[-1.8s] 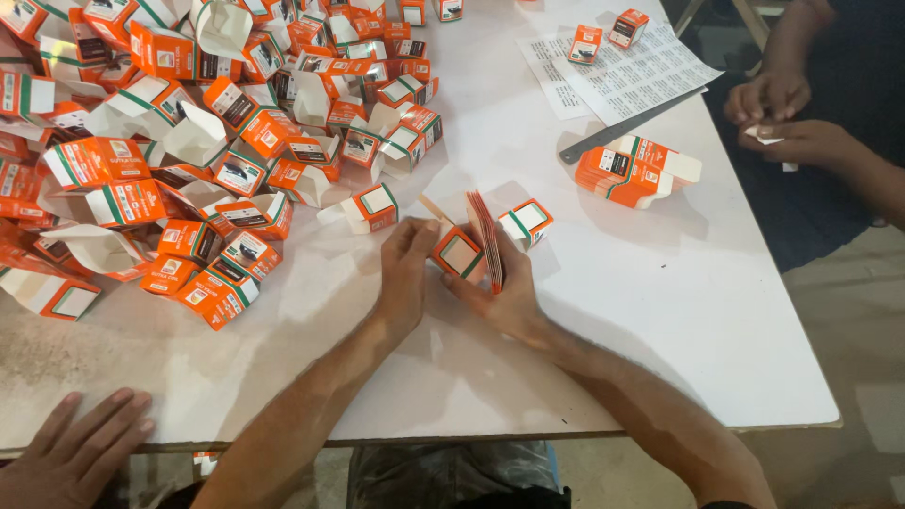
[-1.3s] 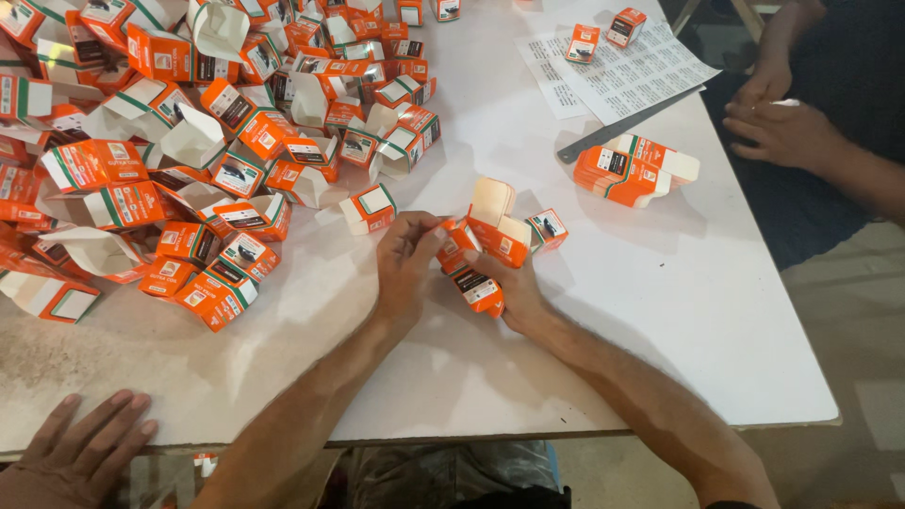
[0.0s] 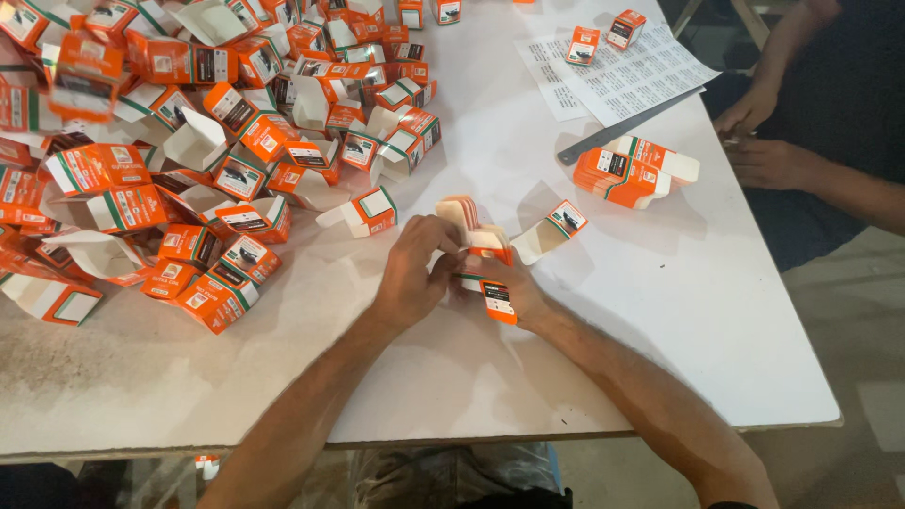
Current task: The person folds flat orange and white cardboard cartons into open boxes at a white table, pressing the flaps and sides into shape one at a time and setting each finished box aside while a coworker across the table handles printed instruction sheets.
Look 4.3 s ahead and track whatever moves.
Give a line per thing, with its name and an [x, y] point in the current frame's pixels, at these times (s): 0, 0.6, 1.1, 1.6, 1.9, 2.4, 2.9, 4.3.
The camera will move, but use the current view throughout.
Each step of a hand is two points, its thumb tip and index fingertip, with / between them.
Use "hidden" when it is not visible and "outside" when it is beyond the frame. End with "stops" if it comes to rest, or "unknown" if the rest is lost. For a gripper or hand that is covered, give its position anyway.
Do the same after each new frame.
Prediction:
stack of flat orange cartons: [488, 254] [505, 229] [501, 235] [503, 230] [501, 230] [498, 231] [508, 232] [498, 236]
left hand: [454, 257]/[453, 247] [450, 240]/[454, 225] [447, 230]/[447, 214] [443, 231]/[460, 233] [445, 233]/[459, 234] [441, 231]/[445, 240] [464, 244]/[457, 246] [452, 243]/[451, 217]
right hand: [471, 256]/[453, 243] [473, 252]/[474, 224] [461, 269]/[464, 234] [483, 248]/[470, 232] [480, 246]/[468, 228] [475, 248]/[467, 231] [468, 259]/[481, 222] [470, 255]/[466, 234]

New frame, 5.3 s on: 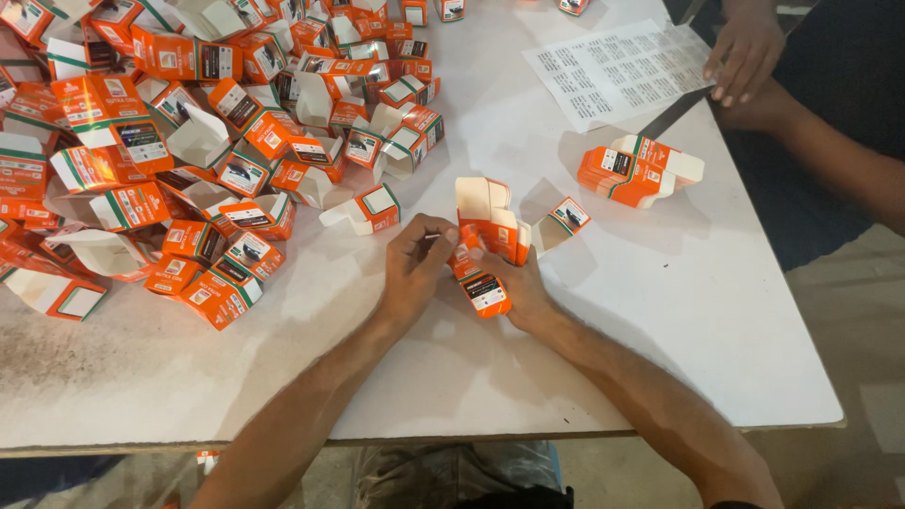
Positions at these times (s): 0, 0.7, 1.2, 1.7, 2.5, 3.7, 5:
stack of flat orange cartons: [495, 229] [495, 238] [507, 229] [506, 229] [498, 232] [491, 266] [506, 229]
orange and white carton: hidden hidden [486, 254] [475, 254] [469, 270] hidden hidden
orange and white carton: hidden hidden hidden hidden hidden [463, 248] [476, 265]
left hand: [450, 231]/[458, 232] [428, 219]/[409, 167] [448, 238]/[447, 232] [455, 239]/[465, 247] [441, 228]/[446, 225] [453, 257]/[461, 237] [444, 229]/[454, 224]
right hand: [475, 250]/[473, 231] [470, 257]/[470, 220] [489, 239]/[462, 225] [465, 255]/[472, 225] [471, 255]/[464, 228] [469, 256]/[452, 242] [475, 257]/[476, 223]

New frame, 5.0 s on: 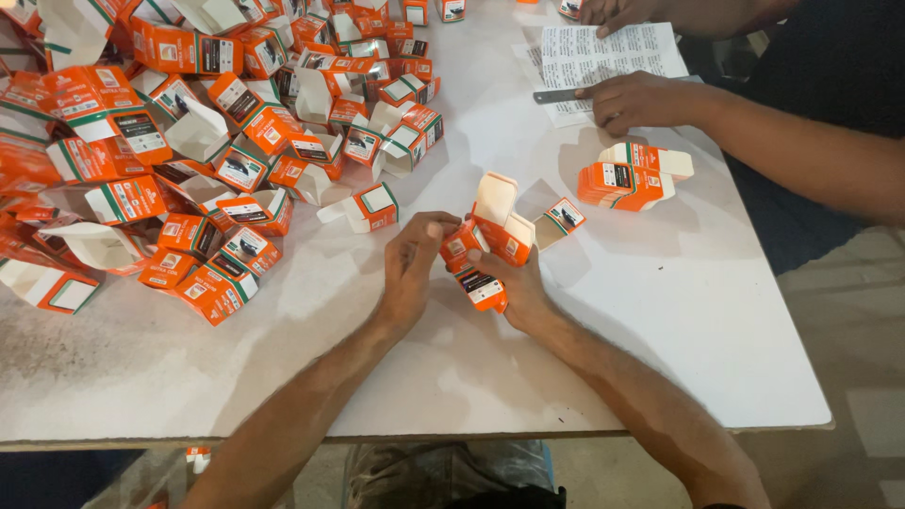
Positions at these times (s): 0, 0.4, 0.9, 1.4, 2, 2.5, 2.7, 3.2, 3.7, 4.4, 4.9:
stack of flat orange cartons: [503, 229] [502, 230] [502, 229] [505, 230] [490, 247] [499, 227] [496, 230] [484, 253] [495, 232] [496, 247] [488, 277]
orange and white carton: hidden hidden hidden hidden hidden [480, 258] [471, 258] [458, 253] [469, 269] [470, 246] hidden
left hand: [441, 228]/[452, 223] [441, 231]/[450, 229] [452, 237]/[455, 234] [454, 235]/[461, 240] [438, 230]/[430, 186] [446, 239]/[446, 231] [455, 239]/[454, 205] [435, 225]/[441, 234] [443, 234]/[447, 229] [455, 233]/[442, 224] [460, 254]/[453, 207]
right hand: [472, 257]/[473, 223] [470, 253]/[470, 223] [476, 245]/[474, 224] [477, 244]/[477, 221] [492, 245]/[466, 222] [484, 243]/[459, 233] [469, 251]/[467, 226] [450, 280]/[463, 222] [468, 253]/[466, 228] [458, 274]/[488, 209] [468, 265]/[456, 252]

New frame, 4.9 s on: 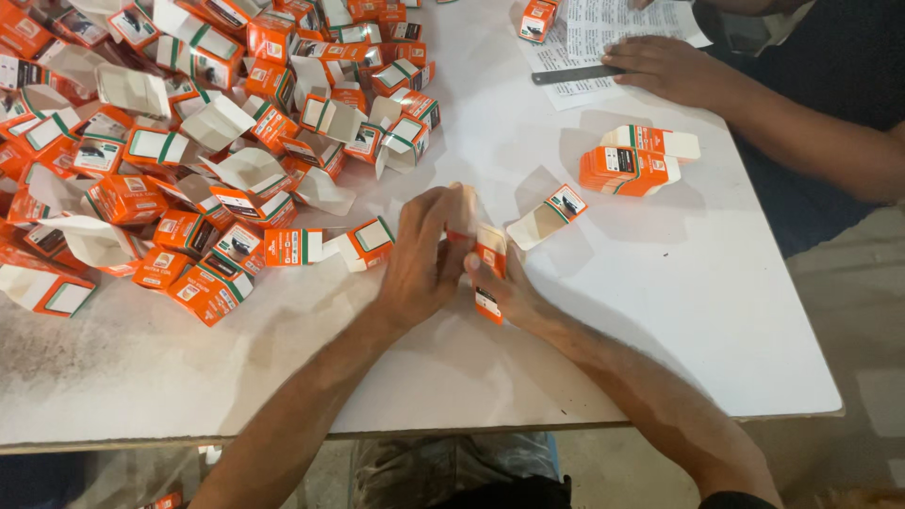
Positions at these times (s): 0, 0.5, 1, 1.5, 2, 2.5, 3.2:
stack of flat orange cartons: [489, 266] [491, 230] [487, 229] [494, 222] [505, 221] [497, 223] hidden
orange and white carton: [464, 233] [472, 259] [466, 240] [474, 262] [482, 264] outside hidden
left hand: [461, 244]/[452, 197] [449, 234]/[448, 201] [445, 212]/[454, 252] [451, 231]/[453, 219] [463, 230]/[465, 232] [416, 205]/[401, 161] [450, 227]/[449, 204]
right hand: [469, 254]/[456, 242] [475, 243]/[460, 225] [456, 262]/[461, 225] [470, 243]/[467, 221] [476, 234]/[469, 221] [472, 246]/[484, 191] [478, 236]/[451, 224]

